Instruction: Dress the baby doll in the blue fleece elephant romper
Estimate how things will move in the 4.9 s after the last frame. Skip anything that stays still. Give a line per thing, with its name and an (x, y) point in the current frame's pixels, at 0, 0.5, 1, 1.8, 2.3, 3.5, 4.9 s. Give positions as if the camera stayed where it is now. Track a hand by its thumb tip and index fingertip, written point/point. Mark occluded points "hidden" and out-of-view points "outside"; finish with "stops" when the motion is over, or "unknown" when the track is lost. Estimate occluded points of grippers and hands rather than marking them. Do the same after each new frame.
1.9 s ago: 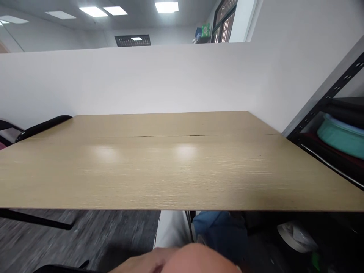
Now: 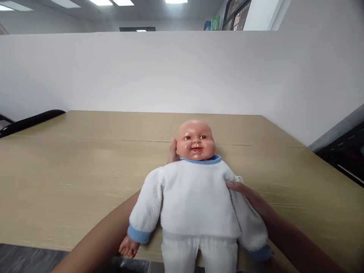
baby doll in white clothes: (198, 209) (195, 184) (192, 170) (193, 165) (193, 165) (192, 166) (190, 157)
left hand: (174, 136)/(194, 137) (180, 128)/(193, 129) (181, 119)/(194, 122) (185, 121)/(196, 126) (186, 121)/(195, 125) (176, 122)/(181, 124) outside/(214, 272)
right hand: (222, 182)/(214, 185) (217, 165)/(214, 174) (221, 167)/(224, 161) (216, 172)/(223, 161) stops

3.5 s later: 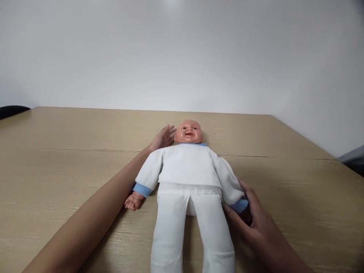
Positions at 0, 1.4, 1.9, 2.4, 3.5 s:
baby doll in white clothes: (189, 186) (187, 176) stops
left hand: (169, 124)/(176, 127) outside unknown

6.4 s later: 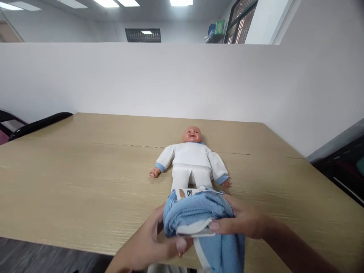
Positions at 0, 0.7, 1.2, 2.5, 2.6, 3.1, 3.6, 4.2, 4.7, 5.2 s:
blue fleece elephant romper: (204, 221) (195, 210) (197, 208) (190, 203) (190, 200) (195, 203) (198, 209) (204, 202) stops
left hand: (188, 240)/(189, 213) (185, 197)/(185, 188) (181, 210)/(183, 198) (171, 198)/(173, 192) (172, 195)/(175, 187) (173, 201)/(171, 178) (202, 197)/(201, 182) (204, 201)/(209, 189) (207, 204)/(211, 196) (211, 194)/(222, 189)
right hand: (210, 237)/(192, 212) (200, 206)/(194, 186) (197, 201)/(201, 199) (193, 207)/(188, 201) (193, 204)/(189, 195) (207, 198)/(209, 189) (211, 197)/(205, 193) (221, 189)/(207, 183) (223, 204)/(213, 201) (224, 209)/(205, 194)

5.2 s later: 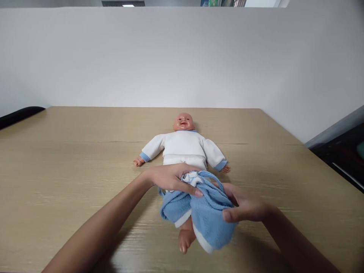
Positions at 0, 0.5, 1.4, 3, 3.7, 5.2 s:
blue fleece elephant romper: (200, 206) (204, 212) (198, 202) (210, 223) (199, 221) (185, 206)
left hand: (205, 200)/(219, 191) (195, 216)/(201, 202) (193, 214)/(200, 203) (201, 226)/(207, 194) (192, 232)/(202, 193) (177, 189)/(172, 179)
right hand: (222, 216)/(200, 195) (221, 200)/(206, 193) (219, 218)/(204, 194) (220, 236)/(218, 223) (205, 234)/(205, 218) (205, 201)/(203, 190)

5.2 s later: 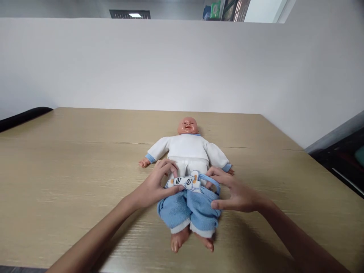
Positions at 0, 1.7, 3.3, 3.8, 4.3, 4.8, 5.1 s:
blue fleece elephant romper: (191, 205) (188, 186) (188, 183) (187, 186) (187, 183) (186, 186) (187, 186)
left hand: (183, 188)/(177, 179) (167, 157)/(168, 164) (168, 158)/(172, 156) (167, 163)/(170, 162) (164, 152)/(171, 153) (164, 151)/(172, 152) (167, 159)/(172, 156)

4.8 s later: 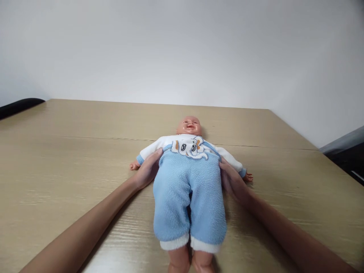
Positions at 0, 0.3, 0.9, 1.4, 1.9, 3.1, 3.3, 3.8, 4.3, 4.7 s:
left hand: (164, 149)/(173, 150) (167, 159)/(173, 155) (164, 152)/(169, 154) (167, 152)/(167, 160) (171, 152)/(172, 157) (164, 152)/(164, 151) (162, 153)/(164, 150) (155, 160)/(155, 156) (155, 144)/(155, 148) (160, 144)/(161, 147)
right hand: (216, 162)/(209, 153) (216, 161)/(210, 157) (216, 161)/(211, 161) (218, 159)/(216, 161) (215, 158)/(213, 159) (161, 148)/(155, 151) (159, 146)/(153, 143) (173, 142)/(160, 138) (167, 147)/(173, 150) (172, 138)/(175, 143)

